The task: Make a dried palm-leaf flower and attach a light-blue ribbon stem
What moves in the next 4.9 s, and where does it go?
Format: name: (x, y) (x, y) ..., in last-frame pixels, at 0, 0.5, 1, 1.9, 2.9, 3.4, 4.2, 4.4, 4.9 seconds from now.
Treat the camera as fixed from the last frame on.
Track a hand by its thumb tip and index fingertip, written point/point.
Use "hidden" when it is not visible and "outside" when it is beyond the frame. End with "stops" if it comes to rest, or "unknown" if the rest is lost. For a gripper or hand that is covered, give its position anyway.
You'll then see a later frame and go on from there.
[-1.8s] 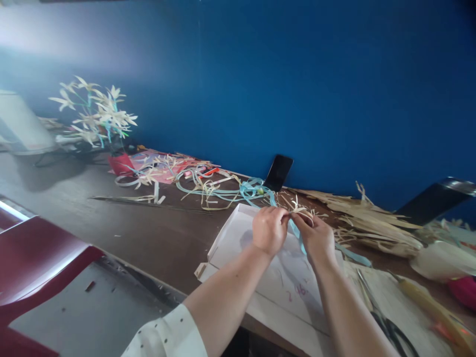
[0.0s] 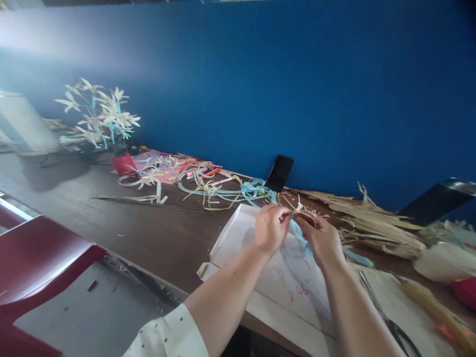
dried palm-leaf flower: (299, 209) (298, 211) (298, 211) (295, 208) (291, 206) (291, 206) (290, 207) (290, 207) (294, 208)
left hand: (289, 215)/(292, 214) (288, 216)/(294, 215) (288, 216)/(294, 215) (286, 216)/(290, 214) (281, 214)/(284, 213) (282, 214)/(284, 214) (282, 216)/(281, 213) (282, 215)/(281, 213) (285, 217)/(285, 216)

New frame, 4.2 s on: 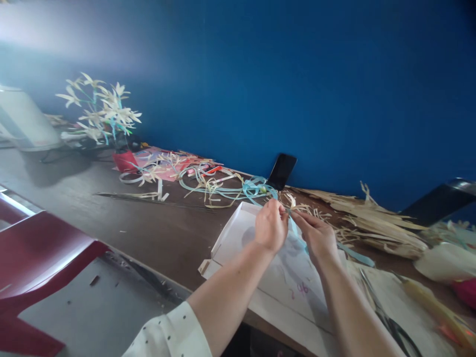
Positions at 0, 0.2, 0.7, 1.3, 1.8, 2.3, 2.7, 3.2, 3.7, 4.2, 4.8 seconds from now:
dried palm-leaf flower: (292, 205) (292, 205) (296, 206) (303, 207) (302, 208) (302, 208) (301, 206) (300, 204) (300, 203) (302, 205) (304, 205)
light-blue ribbon strip: (296, 232) (295, 231) (296, 231) (301, 241) (300, 236) (303, 235) (301, 238) stops
left hand: (284, 214)/(283, 211) (283, 213)/(283, 212) (286, 215)/(287, 215) (291, 220)/(293, 211) (292, 216)/(292, 220) (293, 219)/(294, 224) (291, 216)/(292, 221) (291, 215)/(290, 217) (289, 214)/(289, 217) (291, 216)/(292, 218) (296, 216)/(297, 217)

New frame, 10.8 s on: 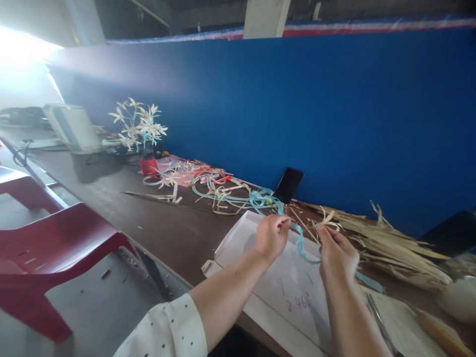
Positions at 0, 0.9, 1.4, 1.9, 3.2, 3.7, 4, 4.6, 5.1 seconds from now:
dried palm-leaf flower: (326, 220) (328, 223) (338, 232) (338, 231) (334, 228) (333, 229) (333, 228) (331, 228) (329, 225)
light-blue ribbon strip: (301, 245) (297, 246) (301, 247) (300, 245) (288, 241) (287, 241) (287, 241) (287, 242) (304, 251)
thin palm-leaf strand: hidden hidden hidden (323, 214) (322, 165) (320, 171) (326, 150) (323, 203) (301, 240)
left hand: (289, 221)/(292, 220) (293, 212)/(294, 214) (312, 225)/(316, 222) (318, 209)/(320, 207) (324, 168)/(321, 169) (323, 172)/(318, 175) (322, 153)/(322, 156) (316, 210)/(316, 213) (295, 243)/(299, 239)
right hand: (318, 225)/(320, 226) (320, 226)/(316, 229) (332, 231)/(330, 237) (328, 231)/(326, 234) (323, 228)/(325, 234) stops

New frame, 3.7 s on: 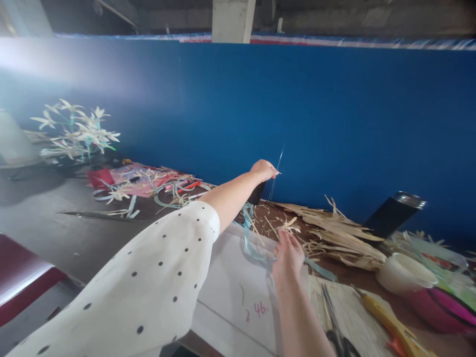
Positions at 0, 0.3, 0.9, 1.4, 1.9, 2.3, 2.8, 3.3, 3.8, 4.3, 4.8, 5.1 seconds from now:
light-blue ribbon strip: (248, 245) (248, 245) (248, 246) (262, 254) stops
thin palm-leaf strand: (277, 172) (279, 151) (271, 204) (258, 242) (255, 243) (255, 245) stops
left hand: (279, 173)/(276, 176) (275, 155)/(277, 158) (264, 212)/(267, 214) (250, 247)/(257, 242) (249, 249)/(256, 244) (247, 249)/(254, 245) stops

